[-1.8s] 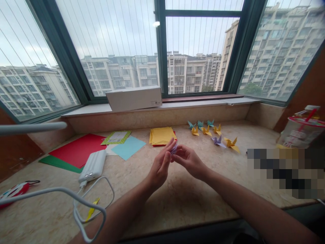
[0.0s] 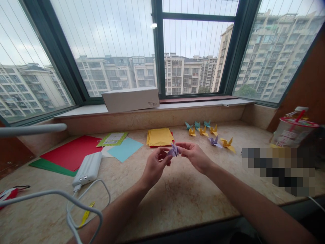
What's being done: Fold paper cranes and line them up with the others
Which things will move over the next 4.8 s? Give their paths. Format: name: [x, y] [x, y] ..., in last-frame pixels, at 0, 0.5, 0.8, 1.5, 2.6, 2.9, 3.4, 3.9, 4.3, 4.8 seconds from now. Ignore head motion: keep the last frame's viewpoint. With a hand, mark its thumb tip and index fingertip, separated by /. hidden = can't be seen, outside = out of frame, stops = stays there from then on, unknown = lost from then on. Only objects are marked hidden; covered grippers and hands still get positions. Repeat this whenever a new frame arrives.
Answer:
purple paper crane: [174, 151] [178, 148] [179, 148] [177, 161] [174, 155] [172, 158] [171, 152] [171, 148] [176, 150] [178, 149]
left hand: [173, 156]/[171, 152] [174, 155]/[173, 158] [175, 155]/[175, 159] [176, 159]/[174, 147] [174, 158]/[175, 151] [173, 157]/[175, 156] [169, 152]/[169, 153] [174, 154]/[175, 158] stops
right hand: [178, 149]/[175, 146] [184, 140]/[184, 137] [187, 139]/[187, 136] [178, 150]/[179, 144] [178, 153]/[177, 153] [177, 156]/[174, 156] [179, 151]/[177, 151] [178, 153]/[175, 151] [181, 145]/[179, 150] [186, 138]/[184, 145]

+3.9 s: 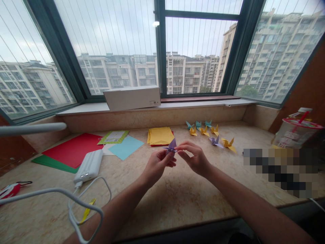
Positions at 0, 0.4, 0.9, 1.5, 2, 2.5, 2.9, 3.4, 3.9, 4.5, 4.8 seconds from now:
purple paper crane: [172, 147] [177, 149] [179, 148] [179, 149] [178, 149] [179, 149] [180, 151] [172, 143] [173, 148] [181, 147] [191, 140]
left hand: [175, 153]/[176, 157] [177, 156]/[175, 160] [176, 155]/[175, 159] [177, 158]/[177, 163] [175, 156]/[176, 158] [175, 157]/[174, 162] [175, 158]/[172, 163] [170, 149]/[169, 154] [169, 147]/[169, 155] [179, 151]/[178, 148] [192, 141]/[189, 142]
right hand: [179, 152]/[175, 150] [182, 144]/[180, 149] [187, 137]/[185, 144] [185, 140]/[183, 148] [184, 141]/[182, 145] [184, 142]/[182, 146] [183, 142]/[181, 147] [176, 152]/[174, 145] [177, 150]/[176, 149] [183, 147]/[181, 147] [217, 151]/[210, 145]

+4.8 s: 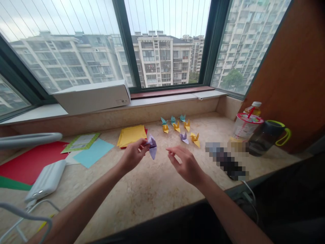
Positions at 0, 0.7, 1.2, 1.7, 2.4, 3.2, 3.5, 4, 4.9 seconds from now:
purple paper crane: [151, 146] [171, 141] stops
yellow origami paper sheet: [133, 135] [133, 135] [133, 135] [133, 135] [132, 138] [143, 148] [141, 152] [145, 157] [133, 153]
left hand: [151, 147]/[150, 147] [171, 142]/[169, 143] [171, 140]/[168, 140] [137, 145]/[137, 144] [130, 148]/[133, 147] [126, 152]/[122, 142] [129, 155]/[134, 151] [124, 161]/[132, 159] [125, 156]/[131, 153]
right hand: [170, 157]/[165, 151] [188, 169]/[184, 168] [188, 169]/[184, 169] [189, 169]/[184, 168] [168, 168]/[166, 165] [146, 147]/[146, 145] [144, 151]/[145, 150] [153, 148]/[152, 150] [140, 166]/[133, 163]

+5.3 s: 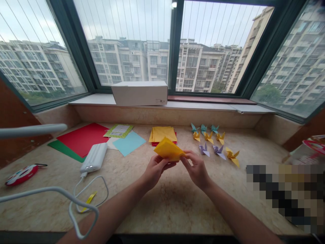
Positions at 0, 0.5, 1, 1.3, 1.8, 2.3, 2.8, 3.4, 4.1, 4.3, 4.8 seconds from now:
yellow origami paper sheet: [169, 150] [171, 154] [173, 159] [173, 159] [172, 159] [173, 153] [173, 154] [172, 161] [172, 165] [173, 164] [176, 163]
left hand: [171, 158]/[174, 154] [175, 161]/[176, 162] [168, 156]/[177, 159] [171, 158]/[172, 152] [170, 156]/[174, 158] [175, 163]/[176, 156] [174, 160]/[174, 161] [170, 155]/[170, 157] [171, 156]/[169, 159] [171, 156]/[170, 160] [180, 175]/[176, 156]
right hand: [182, 158]/[179, 159] [181, 157]/[181, 156] [181, 163]/[178, 154] [181, 167]/[176, 166] [178, 170]/[177, 166] [184, 157]/[181, 158] [178, 162]/[176, 164] [177, 164]/[178, 150] [174, 168]/[173, 157] [175, 166]/[173, 157] [178, 166]/[175, 164]

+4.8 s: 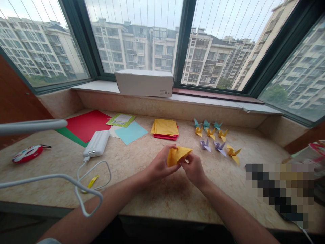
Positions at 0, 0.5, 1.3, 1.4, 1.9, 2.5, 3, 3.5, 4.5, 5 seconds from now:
yellow origami paper sheet: [177, 155] [174, 156] [179, 157] [180, 154] [173, 157] [175, 154] [173, 146] [174, 147] [177, 149] [177, 147]
left hand: [181, 166]/[178, 148] [174, 157]/[175, 144] [176, 160]/[178, 145] [176, 159]/[177, 141] [173, 148]/[171, 148] [175, 151]/[173, 152] [174, 148]/[174, 151] [174, 148]/[171, 154] [179, 156]/[178, 161] [173, 149]/[172, 154]
right hand: [179, 158]/[176, 156] [179, 159]/[175, 152] [186, 153]/[181, 151] [188, 151]/[183, 150] [184, 154]/[178, 147] [182, 150]/[178, 152] [182, 151]/[180, 149] [182, 159]/[177, 155] [183, 150]/[184, 147] [180, 150]/[182, 144]

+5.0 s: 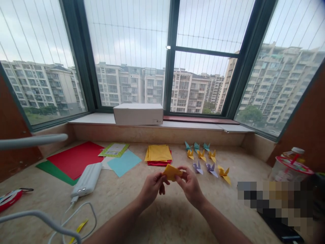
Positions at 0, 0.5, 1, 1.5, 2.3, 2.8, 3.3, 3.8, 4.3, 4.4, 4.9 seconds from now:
yellow origami paper sheet: [172, 173] [173, 186] [172, 185] [174, 183] [173, 177] [164, 175] [169, 177] [173, 182] [173, 180] [172, 177] [173, 180]
left hand: [168, 176]/[168, 182] [169, 183]/[166, 188] [167, 178]/[168, 179] [170, 181]/[168, 188] [174, 182]/[173, 191] [171, 178]/[170, 182] [171, 178]/[169, 187] [172, 182]/[171, 194] [170, 179]/[169, 191] [170, 179]/[168, 191] [171, 181]/[170, 190]
right hand: [175, 176]/[177, 170] [169, 183]/[171, 180] [175, 184]/[171, 182] [173, 185]/[171, 177] [174, 177]/[173, 176] [170, 186]/[167, 170] [174, 179]/[173, 183] [174, 180]/[172, 183] [170, 187]/[171, 172] [173, 183]/[172, 173] [177, 176]/[175, 175]

